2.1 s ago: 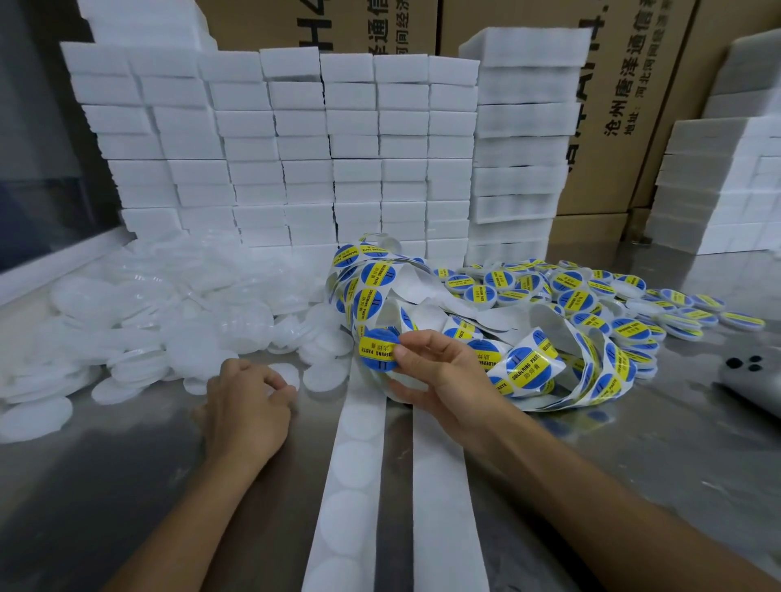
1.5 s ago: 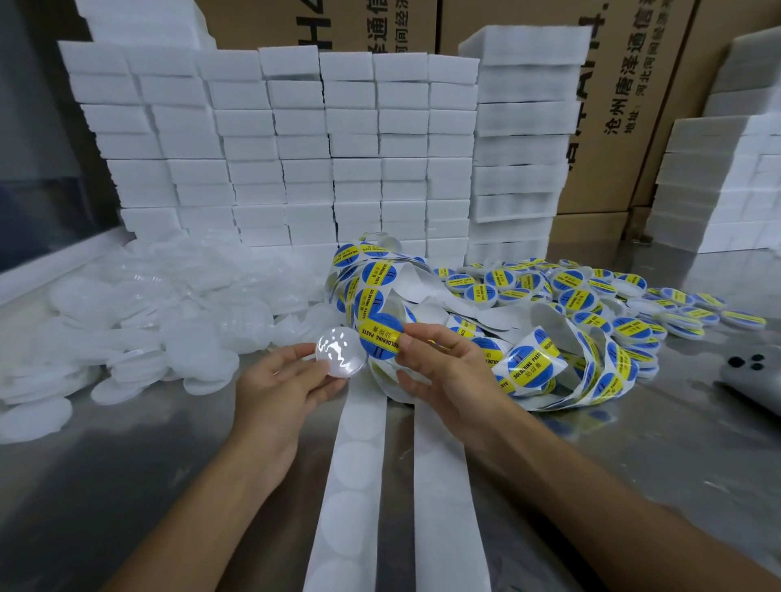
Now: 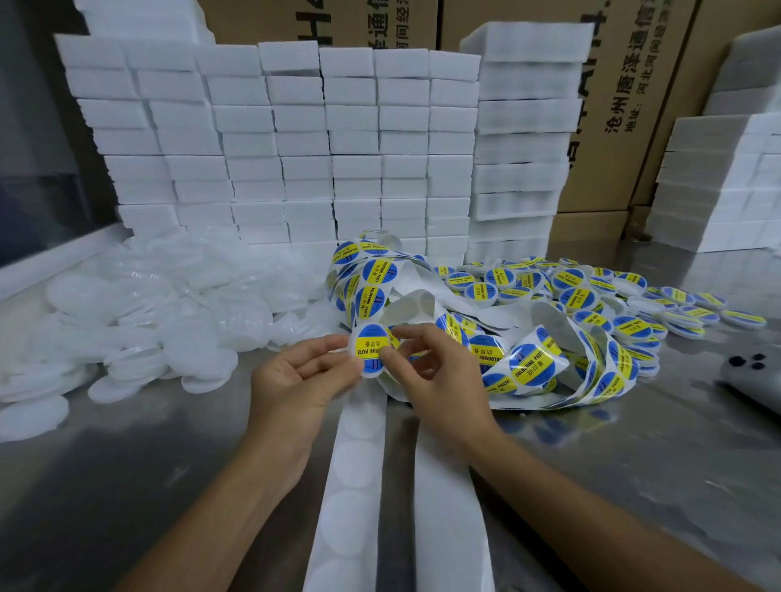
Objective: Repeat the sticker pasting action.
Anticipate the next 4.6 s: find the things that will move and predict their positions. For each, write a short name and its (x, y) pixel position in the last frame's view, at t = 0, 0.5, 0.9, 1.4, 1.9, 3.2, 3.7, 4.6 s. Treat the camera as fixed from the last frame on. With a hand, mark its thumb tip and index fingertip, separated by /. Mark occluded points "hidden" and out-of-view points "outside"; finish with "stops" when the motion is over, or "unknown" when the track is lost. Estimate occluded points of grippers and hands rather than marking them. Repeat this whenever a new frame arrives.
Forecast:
strip of blue and yellow stickers: (454, 337) (454, 337) (454, 337) (454, 337) (461, 334) (440, 330) (439, 326) (450, 335)
white plastic disc: (371, 350) (379, 358) (370, 358) (414, 335) (406, 345) (498, 268) (492, 269) hidden
round blue and yellow sticker: (372, 349) (379, 357) (370, 357) (414, 335) (406, 345) (498, 267) (492, 269) hidden
left hand: (361, 362)/(351, 339) (377, 380)/(385, 341) (356, 368)/(370, 340) (368, 361)/(373, 361) (412, 401)/(391, 355) (369, 366)/(373, 372) (363, 365)/(353, 391) (359, 381)/(376, 371)
right hand: (379, 352)/(389, 333) (378, 343)/(386, 346) (364, 367)/(376, 338) (429, 317)/(411, 323) (422, 331)/(399, 342) (476, 265)/(497, 264) (480, 274)/(492, 269) (367, 380)/(367, 355)

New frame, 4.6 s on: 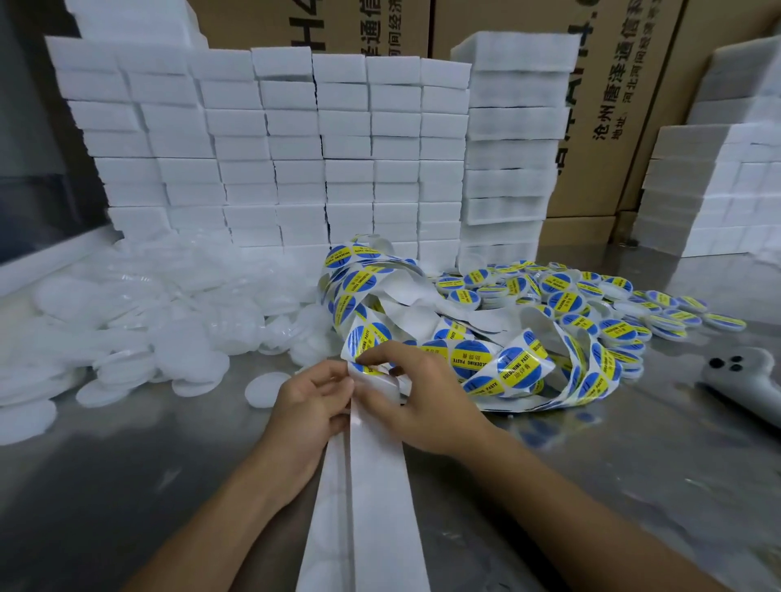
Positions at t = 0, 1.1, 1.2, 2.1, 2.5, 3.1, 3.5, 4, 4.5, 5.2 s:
strip of blue and yellow stickers: (439, 338) (440, 320) (443, 321) (447, 334) stops
white plastic disc: (267, 389) (267, 389) (267, 389) (275, 383) (360, 354) (346, 358) (354, 358) (357, 360) (362, 363) (372, 358)
round blue and yellow sticker: (369, 370) (401, 330) (383, 334) (366, 335) (386, 338) (387, 332) (362, 354) (358, 359) (363, 364) (372, 358)
left hand: (350, 383)/(367, 374) (357, 389)/(356, 368) (363, 387)/(357, 375) (305, 373)/(292, 365) (347, 350)/(361, 359) (331, 367)/(328, 357) (338, 368)/(339, 353) (341, 369)/(338, 355) (348, 374)/(347, 358) (357, 372)/(366, 341)
right hand: (358, 382)/(358, 358) (409, 325)/(407, 326) (396, 332)/(392, 327) (379, 346)/(382, 316) (367, 349)/(369, 321) (401, 339)/(396, 335) (377, 350)/(384, 342) (372, 354)/(381, 347) (371, 359)/(381, 357) (389, 334)/(382, 370)

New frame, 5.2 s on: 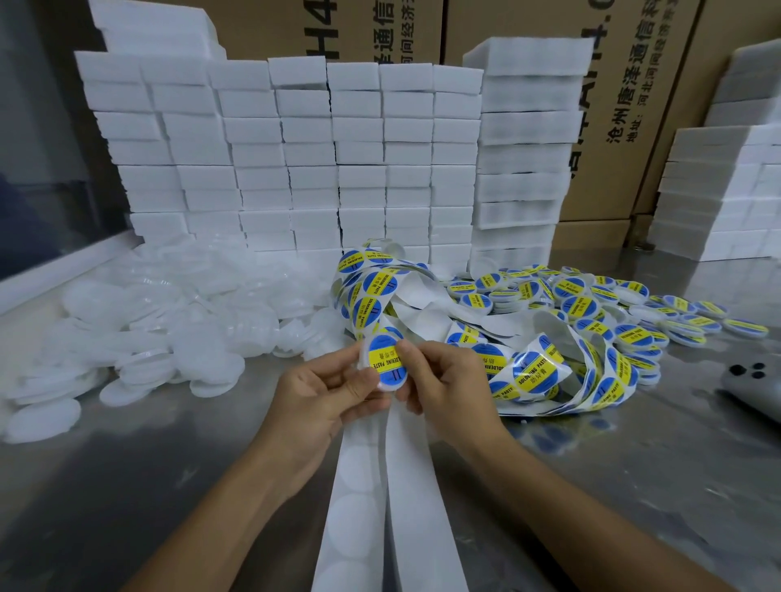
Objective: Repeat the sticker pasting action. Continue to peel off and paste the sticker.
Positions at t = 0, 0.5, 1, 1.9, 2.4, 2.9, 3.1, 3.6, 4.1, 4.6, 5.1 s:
strip of blue and yellow stickers: (459, 337) (459, 337) (459, 337) (459, 337) (459, 337) (444, 346) (445, 341) (445, 342) (463, 336) (461, 332) (456, 341)
white plastic disc: (386, 361) (386, 366) (381, 361) (392, 373) (381, 365) (498, 273) (514, 278) hidden hidden hidden hidden
round blue and yellow sticker: (386, 361) (386, 366) (382, 361) (393, 373) (382, 365) (497, 271) (514, 278) hidden hidden hidden hidden
round blue and yellow sticker: hidden hidden hidden hidden hidden (409, 406) (402, 403) (394, 380) (373, 352) (385, 355) (415, 322)
left hand: (371, 375)/(379, 345) (373, 376)/(385, 348) (357, 361)/(376, 343) (388, 386)/(393, 361) (361, 356)/(365, 358) (411, 418)/(390, 378) (398, 416)/(388, 387) (382, 389)/(383, 401) (363, 367)/(375, 366) (361, 389)/(369, 361) (336, 368)/(350, 363)
right hand: (402, 338)/(395, 373) (398, 342)/(388, 366) (380, 363)/(386, 352) (399, 343)/(405, 355) (368, 390)/(375, 344) (483, 273)/(494, 275) (506, 278)/(508, 280) (468, 275)/(460, 270) (374, 373)/(374, 349) (393, 356)/(392, 357) (425, 319)/(426, 315)

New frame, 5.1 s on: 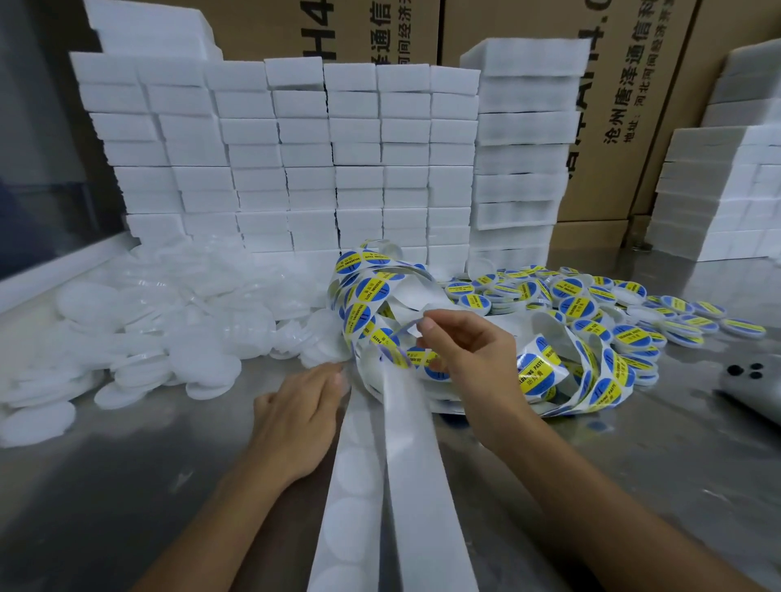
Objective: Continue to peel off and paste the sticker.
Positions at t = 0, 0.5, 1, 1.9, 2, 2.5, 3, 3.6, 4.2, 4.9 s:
white plastic disc: hidden (310, 391) (318, 394) (361, 349) (357, 350) (371, 356) (372, 356) (378, 352) (387, 361) (372, 372)
round blue and yellow sticker: (411, 323) (392, 335) (395, 325) (403, 327) (403, 330) (374, 352) (374, 354) (378, 352) (387, 361) (372, 372)
left hand: (333, 370)/(347, 365) (321, 395)/(312, 398) (320, 391)/(313, 399) (343, 359)/(345, 348) (342, 361)/(342, 351) (353, 365)/(357, 352) (355, 366)/(351, 354) (361, 368)/(360, 352) (371, 372)/(370, 366) (360, 355)/(362, 347)
right hand: (422, 321)/(422, 317) (411, 331)/(410, 323) (405, 341)/(400, 331) (418, 328)/(416, 317) (423, 321)/(426, 312) (391, 344)/(399, 337) (392, 350)/(396, 347) (388, 338)/(407, 329) (380, 340)/(396, 354) (381, 346)/(382, 357)

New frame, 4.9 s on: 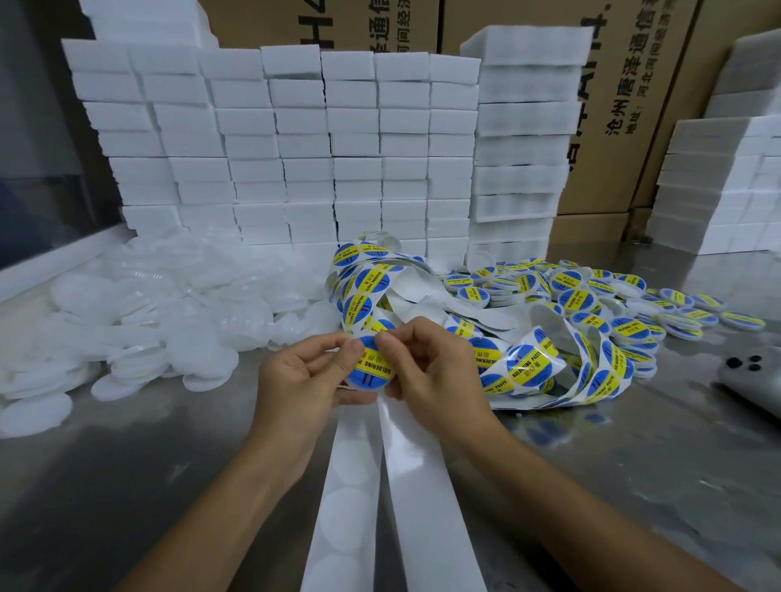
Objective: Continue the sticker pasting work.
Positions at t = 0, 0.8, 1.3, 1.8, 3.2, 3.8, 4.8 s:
strip of blue and yellow stickers: (455, 334) (455, 334) (443, 337) (440, 334) (431, 351) (444, 339) (444, 339)
white plastic disc: (369, 363) (376, 357) (510, 278) (500, 279) hidden hidden hidden
round blue and yellow sticker: (369, 363) (377, 357) (508, 278) (500, 279) hidden hidden hidden
white plastic disc: hidden hidden hidden hidden (316, 348) (316, 348) (321, 329)
round blue and yellow sticker: hidden hidden (395, 383) (373, 363) (416, 327) (416, 313) (387, 298)
left hand: (357, 345)/(359, 338) (351, 351)/(351, 335) (401, 382)/(361, 359) (370, 374)/(360, 344) (352, 377)/(343, 377) (361, 398)/(361, 361) (296, 324)/(314, 335)
right hand: (378, 337)/(379, 348) (362, 385)/(375, 325) (492, 283)/(509, 283) (488, 277)/(499, 280) (431, 324)/(430, 340) (436, 314)/(430, 322) (392, 331)/(397, 303)

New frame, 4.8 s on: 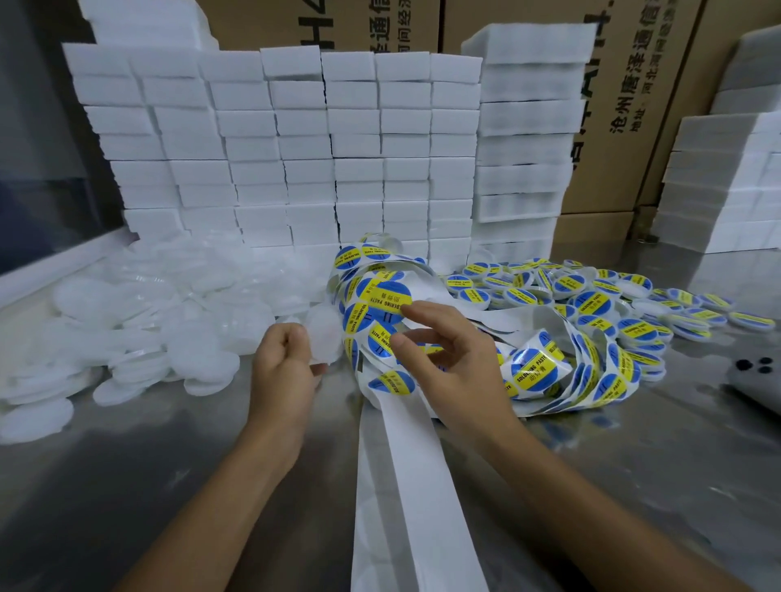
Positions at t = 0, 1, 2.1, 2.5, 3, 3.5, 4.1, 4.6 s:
white plastic disc: (322, 333) (363, 335) (376, 340) (378, 342) (390, 336) (398, 349) (380, 363) (407, 365)
round blue and yellow sticker: (388, 302) (428, 311) (379, 340) (381, 342) (391, 336) (399, 346) (380, 363) (405, 365)
left hand: (296, 328)/(314, 340) (347, 343)/(349, 332) (360, 350)/(357, 337) (364, 351)/(361, 339) (381, 353)/(371, 337) (404, 364)/(395, 362) (370, 337)/(372, 337) (382, 373)/(398, 331)
right hand: (394, 335)/(398, 307) (446, 312)/(450, 298) (402, 337)/(402, 327) (404, 337)/(403, 327) (399, 335)/(407, 311) (394, 333)/(406, 349) (388, 342)/(388, 345) (395, 339)/(408, 342)

